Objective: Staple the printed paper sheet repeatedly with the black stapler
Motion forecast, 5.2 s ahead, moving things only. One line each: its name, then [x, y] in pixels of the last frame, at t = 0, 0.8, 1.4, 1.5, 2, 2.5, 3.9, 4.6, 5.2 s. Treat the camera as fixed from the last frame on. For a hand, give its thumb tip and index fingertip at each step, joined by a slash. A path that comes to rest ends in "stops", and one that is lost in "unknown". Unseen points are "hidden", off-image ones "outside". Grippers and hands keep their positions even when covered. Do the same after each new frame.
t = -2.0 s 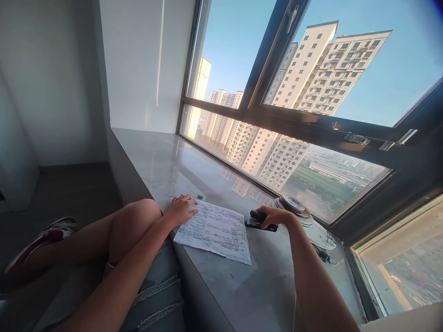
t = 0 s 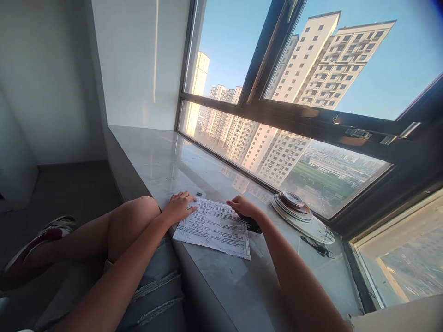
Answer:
black stapler: [251, 223] [249, 223] [249, 225] [249, 226] [249, 225] [248, 223] [224, 193] [218, 215] [218, 215]
right hand: [226, 202]/[236, 212] [225, 205]/[236, 210] [224, 207]/[233, 214] [223, 208]/[232, 216] [225, 207]/[228, 214] [223, 202]/[231, 211] [230, 198]/[227, 195] [230, 215]/[224, 211] [233, 214]/[224, 211]

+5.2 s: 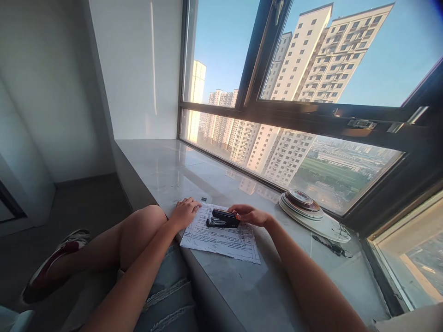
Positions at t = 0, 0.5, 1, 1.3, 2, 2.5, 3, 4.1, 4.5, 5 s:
black stapler: [223, 219] [223, 219] [222, 217] [217, 201] [228, 211] [221, 221] stops
strip of staples: [204, 198] [204, 198] [204, 198] [204, 198] [204, 198] [204, 198] hidden [199, 190] [194, 189] [190, 189]
strip of staples: hidden hidden hidden hidden [193, 192] [205, 205] [209, 206] [235, 205] hidden hidden
left hand: [199, 206]/[202, 207] [200, 202]/[202, 210] [198, 199]/[202, 206] [187, 189]/[198, 195] [192, 192]/[196, 195] [205, 206]/[205, 206] [204, 204]/[207, 202] [200, 195]/[198, 192] [192, 191]/[193, 190] [186, 189]/[187, 188]
right hand: [238, 217]/[229, 214] [239, 218]/[231, 214] [223, 222]/[218, 216] [226, 208]/[215, 197] [226, 215]/[230, 215] [220, 217]/[217, 206] [214, 206]/[212, 204] [237, 199]/[236, 202] [229, 203]/[225, 203] [229, 202]/[225, 201]

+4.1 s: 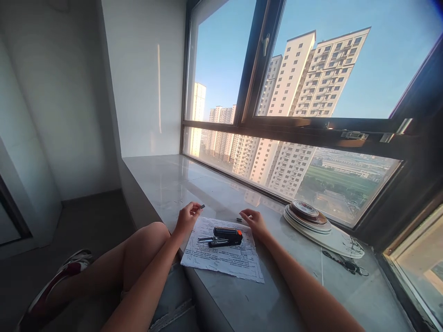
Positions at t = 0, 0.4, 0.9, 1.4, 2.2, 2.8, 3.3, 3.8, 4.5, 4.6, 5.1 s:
black stapler: [226, 237] [226, 237] [226, 237] [226, 237] [225, 237] [225, 237] [226, 237] [226, 237] [224, 236] [224, 236] [236, 230]
strip of staples: [202, 206] [198, 205] [194, 204] [194, 203] [193, 204] [194, 207] [210, 234] hidden hidden hidden hidden
left hand: [204, 210]/[202, 208] [195, 207]/[197, 206] [189, 204]/[191, 203] [188, 204]/[189, 202] [187, 204]/[188, 203] [193, 207]/[195, 201] [212, 234]/[212, 232] [213, 241]/[214, 239] [212, 241]/[212, 240] [212, 241]/[211, 240] [214, 239]/[217, 236]
right hand: [241, 214]/[240, 216] [233, 218]/[228, 217] [233, 217]/[228, 215] [231, 218]/[227, 217] [231, 219]/[227, 222] [231, 219]/[227, 222] [230, 220]/[227, 223] [232, 222]/[227, 225] [223, 242]/[221, 235] [223, 242]/[222, 236] [234, 238]/[232, 230]

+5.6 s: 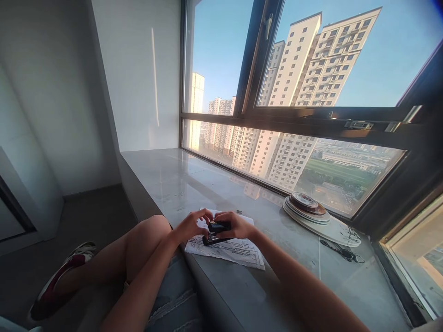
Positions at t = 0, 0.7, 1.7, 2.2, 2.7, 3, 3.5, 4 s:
black stapler: [218, 232] [256, 239] [218, 233] [218, 233] [239, 223] [269, 226] [258, 228] [250, 225]
printed paper sheet: [226, 241] [263, 249] [217, 238] [217, 238] [217, 238] [217, 238] [222, 237] [222, 238]
left hand: [213, 235]/[213, 220] [209, 218]/[209, 219] [187, 199]/[189, 202] [205, 215]/[205, 219] [208, 222]/[204, 222] stops
right hand: [218, 238]/[216, 230] [259, 235]/[250, 229] [207, 215]/[202, 210] [219, 202]/[216, 205] [242, 231]/[242, 224] [268, 233]/[267, 226] [243, 218]/[247, 225] [236, 210]/[250, 224]

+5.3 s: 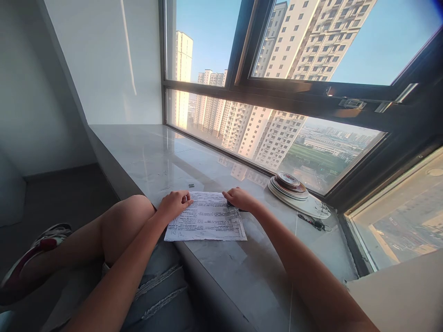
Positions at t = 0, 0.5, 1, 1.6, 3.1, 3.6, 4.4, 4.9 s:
black stapler: [235, 205] [236, 204] [241, 204] [239, 202] [205, 205] [204, 193] [208, 206] [203, 210]
left hand: [193, 200]/[189, 202] [194, 201]/[189, 202] [194, 201]/[189, 203] [193, 200]/[189, 202] [184, 186]/[188, 193] [175, 180]/[181, 182] [170, 179]/[171, 175] [182, 204]/[189, 177]
right hand: [222, 192]/[230, 204] [223, 194]/[229, 204] [222, 195]/[225, 201] [232, 206]/[234, 202] [219, 201]/[209, 198] [209, 201]/[203, 192] [212, 211]/[209, 203] [180, 214]/[177, 210]

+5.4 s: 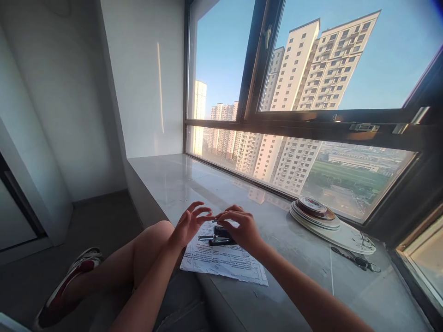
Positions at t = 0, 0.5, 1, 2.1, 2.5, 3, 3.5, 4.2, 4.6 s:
black stapler: [223, 236] [223, 236] [228, 236] [233, 234] stops
strip of staples: [210, 211] [210, 211] [208, 215] [204, 215] [207, 215] [213, 231] [213, 231] hidden hidden
left hand: [190, 211]/[203, 204] [201, 211]/[207, 211] [206, 217]/[212, 214] [206, 214]/[207, 211] [208, 216]/[208, 212] [213, 234]/[214, 232] [213, 235]/[213, 233] [211, 232]/[211, 231] [207, 223]/[208, 222]
right hand: [219, 221]/[217, 221] [249, 218]/[246, 220] [239, 224]/[235, 226] [239, 225]/[239, 229] stops

